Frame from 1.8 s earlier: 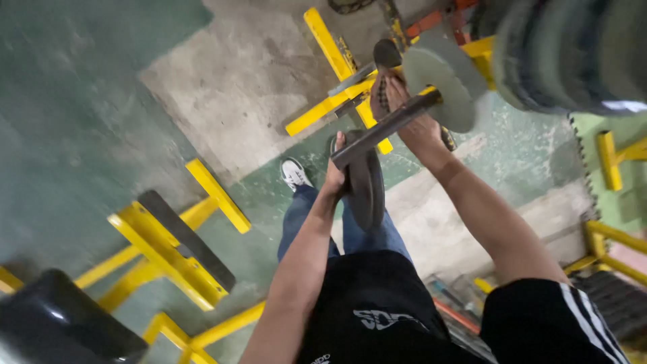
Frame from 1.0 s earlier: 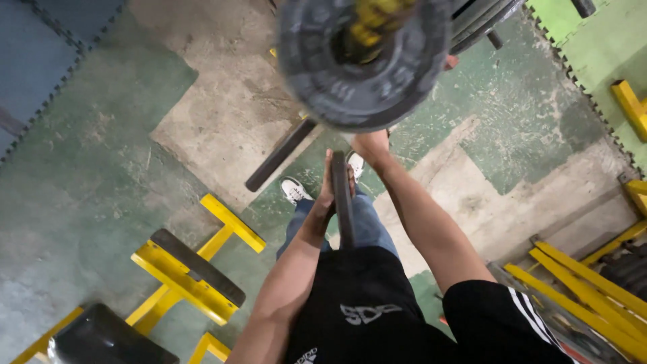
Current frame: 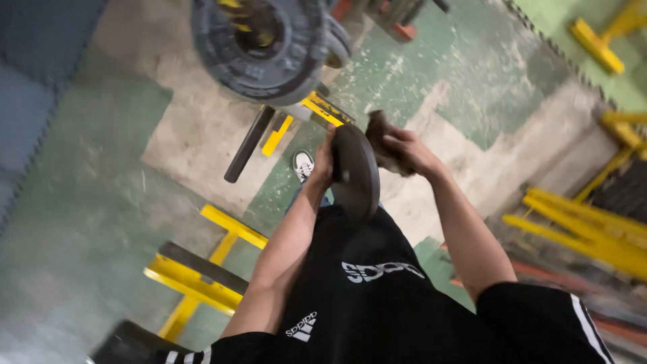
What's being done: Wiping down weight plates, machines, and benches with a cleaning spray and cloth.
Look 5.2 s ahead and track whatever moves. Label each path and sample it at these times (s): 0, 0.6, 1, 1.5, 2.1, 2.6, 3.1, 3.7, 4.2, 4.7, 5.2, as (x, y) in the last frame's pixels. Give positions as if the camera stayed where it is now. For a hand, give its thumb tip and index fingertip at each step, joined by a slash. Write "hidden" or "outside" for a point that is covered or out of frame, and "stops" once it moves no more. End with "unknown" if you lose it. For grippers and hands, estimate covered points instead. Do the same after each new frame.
black weight plate: (355, 174) (378, 196) (444, 231) (572, 271) outside outside outside outside outside outside outside
brown checkered cloth: (385, 144) (410, 231) (468, 270) (598, 313) outside outside outside outside outside outside outside
left hand: (330, 126)/(352, 132) (383, 175)/(369, 163) (463, 226)/(465, 198) (613, 271)/(616, 244) outside outside outside outside outside outside outside
right hand: (386, 142)/(379, 135) (400, 224)/(406, 218) (474, 258)/(468, 250) (614, 306)/(600, 293) outside outside outside outside outside outside outside

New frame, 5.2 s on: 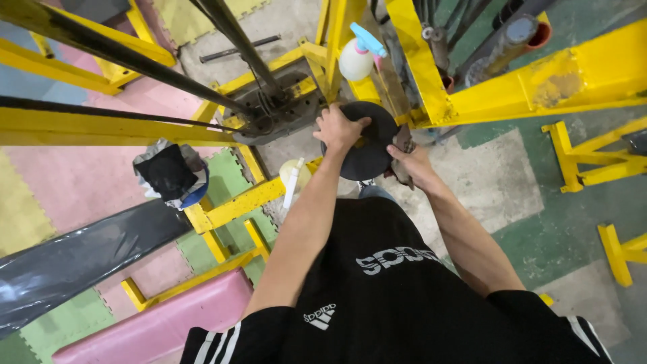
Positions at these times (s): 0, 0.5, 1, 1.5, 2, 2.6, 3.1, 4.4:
brown checkered cloth: (401, 152) (403, 156) (378, 128) (322, 148) (326, 152) (360, 159) (417, 149) (319, 155)
pale yellow spray bottle with white trigger: (294, 178) (294, 178) (294, 178) (294, 178) (299, 183) (306, 181) (316, 180) (281, 184)
left hand: (369, 122)/(340, 105) (364, 120)/(336, 103) (361, 124)/(348, 103) (308, 201)/(291, 145) (305, 213)/(297, 162) (316, 181)/(313, 163) (339, 183)/(334, 171) (289, 227)/(260, 162)
right hand: (390, 147)/(391, 151) (393, 150)/(394, 147) (370, 136)/(383, 128) (319, 159)/(319, 130) (319, 164)/(324, 141) (351, 169)/(362, 148) (411, 152)/(418, 136) (314, 164)/(318, 142)

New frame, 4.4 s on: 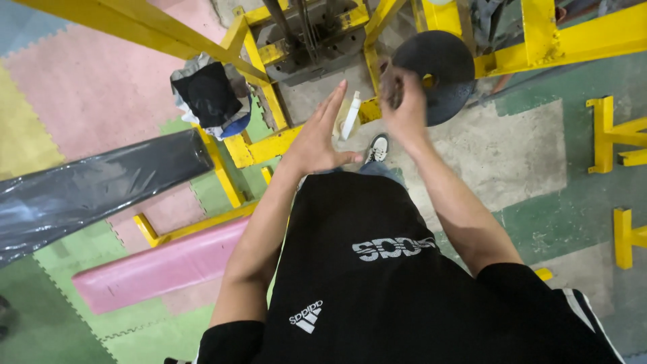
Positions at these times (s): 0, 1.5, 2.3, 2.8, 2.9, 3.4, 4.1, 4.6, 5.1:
brown checkered cloth: (390, 89) (396, 52) (404, 59) (436, 80) (425, 80) (423, 83) (417, 75) (456, 52) (469, 116)
left hand: (363, 162)/(342, 81) (423, 90)/(388, 61) (429, 99)/(399, 58) (431, 109)/(406, 73) (429, 109)/(406, 73) (435, 111)/(410, 68) (436, 103)/(416, 63) (432, 136)/(433, 86) (425, 113)/(449, 79)
right hand: (383, 99)/(392, 73) (392, 91)/(379, 63) (387, 105)/(383, 70) (417, 102)/(417, 80) (414, 94)/(413, 66) (413, 127)/(397, 106) (392, 115)/(387, 80) (438, 75)/(444, 50) (472, 113)/(466, 108)

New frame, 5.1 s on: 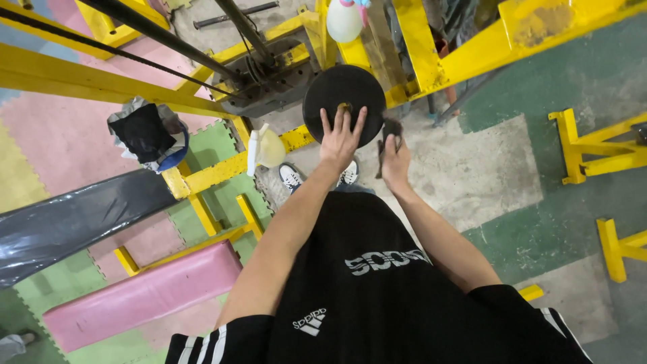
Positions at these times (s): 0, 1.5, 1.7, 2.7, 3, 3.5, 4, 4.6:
brown checkered cloth: (389, 139) (375, 152) (374, 148) (333, 116) (316, 75) (360, 76) (363, 121) (355, 108)
left hand: (350, 138)/(363, 107) (331, 102)/(315, 94) (329, 100)/(314, 94) (315, 110)/(293, 90) (326, 121)/(301, 93) (340, 133)/(316, 99) (346, 128)/(312, 93) (330, 115)/(303, 96)
right hand: (389, 136)/(388, 132) (370, 131)/(368, 127) (368, 128)/(369, 117) (324, 148)/(312, 120) (308, 104)/(299, 77) (349, 93)/(348, 65) (358, 146)/(355, 115) (351, 142)/(338, 120)

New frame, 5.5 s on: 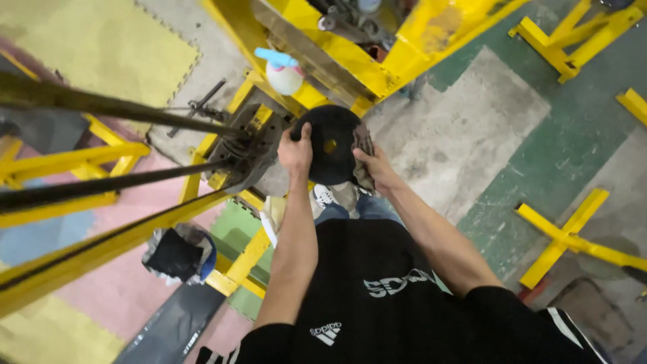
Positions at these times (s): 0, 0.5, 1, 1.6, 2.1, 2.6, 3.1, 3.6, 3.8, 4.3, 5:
black weight plate: (330, 145) (428, 153) (620, 165) outside outside outside outside outside outside outside outside
brown checkered cloth: (363, 157) (456, 174) (631, 200) outside outside outside outside outside outside outside outside
left hand: (308, 125)/(293, 130) (417, 123)/(398, 120) (626, 132)/(605, 124) outside outside outside outside outside outside outside outside
right hand: (354, 150)/(354, 146) (456, 167)/(454, 159) (631, 191)/(632, 185) outside outside outside outside outside outside outside outside

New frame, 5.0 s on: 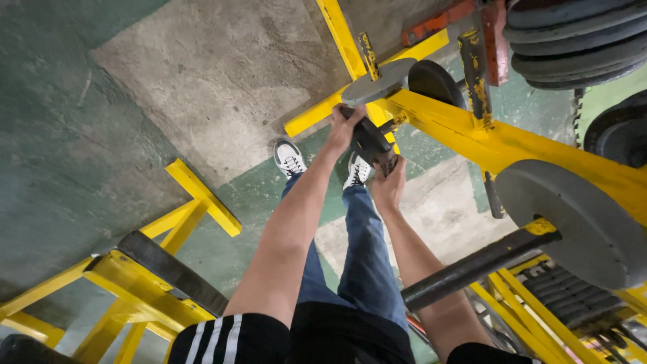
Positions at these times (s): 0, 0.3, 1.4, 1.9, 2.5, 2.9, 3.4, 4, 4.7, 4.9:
black weight plate: (367, 138) (396, 123) (425, 150) stops
brown checkered cloth: (385, 165) (408, 155) (487, 256) (591, 294) (591, 294) (561, 335) outside (524, 360) (594, 322) (500, 297)
small gray weight plate: (568, 224) (568, 224) (568, 224) (584, 238) (572, 235) (514, 260) (399, 326) outside outside outside
left hand: (362, 108)/(344, 106) (400, 107)/(383, 81) (461, 192)/(455, 144) (646, 308)/(608, 205) (638, 261)/(603, 199) (536, 263)/(499, 208) (433, 334)/(412, 285) outside/(414, 343) outside/(428, 355) outside/(450, 343)
right hand: (375, 163)/(392, 153) (400, 152)/(416, 150) (476, 265)/(505, 251) (587, 302)/(634, 268) (577, 298)/(615, 267) (541, 343)/(576, 320) outside/(441, 351) outside/(549, 348) (541, 327)/(575, 315) (515, 312)/(524, 277)

